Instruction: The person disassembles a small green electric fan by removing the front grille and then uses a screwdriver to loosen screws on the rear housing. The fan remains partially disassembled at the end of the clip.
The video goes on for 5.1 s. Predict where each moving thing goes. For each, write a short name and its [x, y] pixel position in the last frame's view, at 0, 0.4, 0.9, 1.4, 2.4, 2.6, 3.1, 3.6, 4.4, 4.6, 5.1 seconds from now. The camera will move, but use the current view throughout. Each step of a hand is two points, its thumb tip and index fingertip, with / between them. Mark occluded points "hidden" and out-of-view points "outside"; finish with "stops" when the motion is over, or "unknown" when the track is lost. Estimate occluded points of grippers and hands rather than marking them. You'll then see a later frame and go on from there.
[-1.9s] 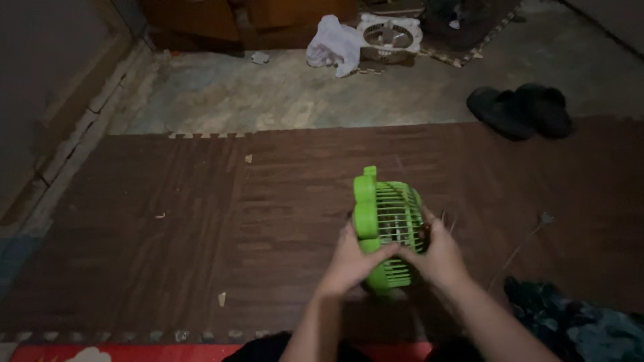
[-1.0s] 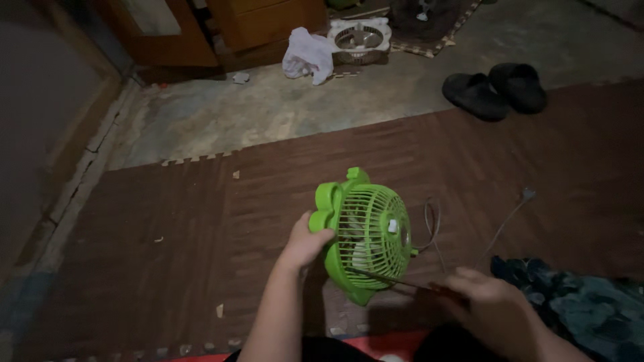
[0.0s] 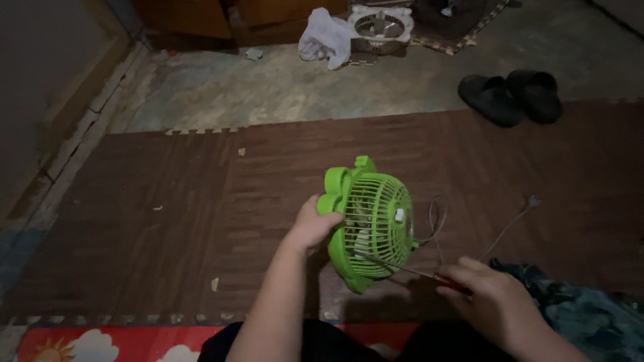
red-handled screwdriver: [418, 273] [414, 272] [412, 271] [411, 269] [407, 269] [409, 269] [392, 280] [388, 285] [394, 264] [396, 268] [399, 258]
left hand: [340, 216]/[335, 198] [339, 215]/[334, 197] [340, 217]/[335, 198] [340, 216]/[335, 198] [338, 218]/[332, 200] [337, 217]/[331, 199] [330, 206]/[320, 206] [328, 209]/[305, 211] [328, 205]/[306, 207] [328, 206]/[303, 208] [330, 203]/[309, 205]
right hand: [437, 292]/[434, 269] [435, 291]/[431, 267] [431, 290]/[428, 266] [429, 288]/[427, 265] [445, 285]/[422, 260] [442, 287]/[420, 260] [417, 300]/[404, 276] [397, 296]/[405, 285] [427, 288]/[415, 270] [423, 288]/[417, 274] [411, 255]/[423, 259]

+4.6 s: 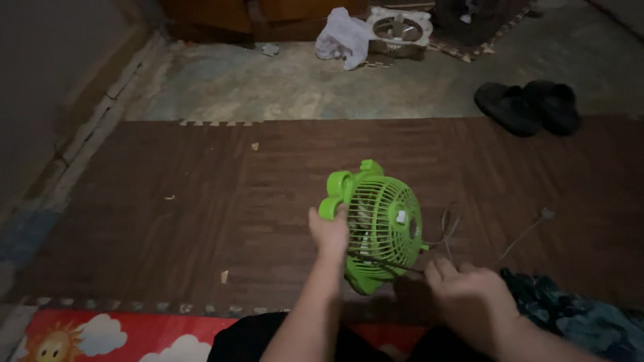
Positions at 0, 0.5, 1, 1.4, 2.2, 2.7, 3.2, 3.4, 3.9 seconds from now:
green frog-shaped fan: [375, 227] [376, 224] [396, 232] [386, 237] [386, 206] [385, 214] [390, 218] stops
red-handled screwdriver: [413, 269] [413, 261] [501, 241] [431, 206] [442, 169] [436, 200] [447, 255] [440, 270] [422, 260]
left hand: [344, 205]/[318, 205] [347, 202]/[324, 203] [406, 204]/[358, 195] [400, 199]/[371, 200] [347, 209]/[337, 181] [344, 225]/[335, 187] [352, 286]/[340, 241] [355, 297]/[348, 246] [360, 250]/[337, 218]
right hand: [440, 291]/[434, 277] [425, 259]/[436, 264] [470, 258]/[495, 238] [415, 232]/[431, 216] [422, 207]/[438, 197] [425, 223]/[437, 209] [445, 268]/[460, 268] [436, 288]/[445, 274] [422, 278]/[430, 255]

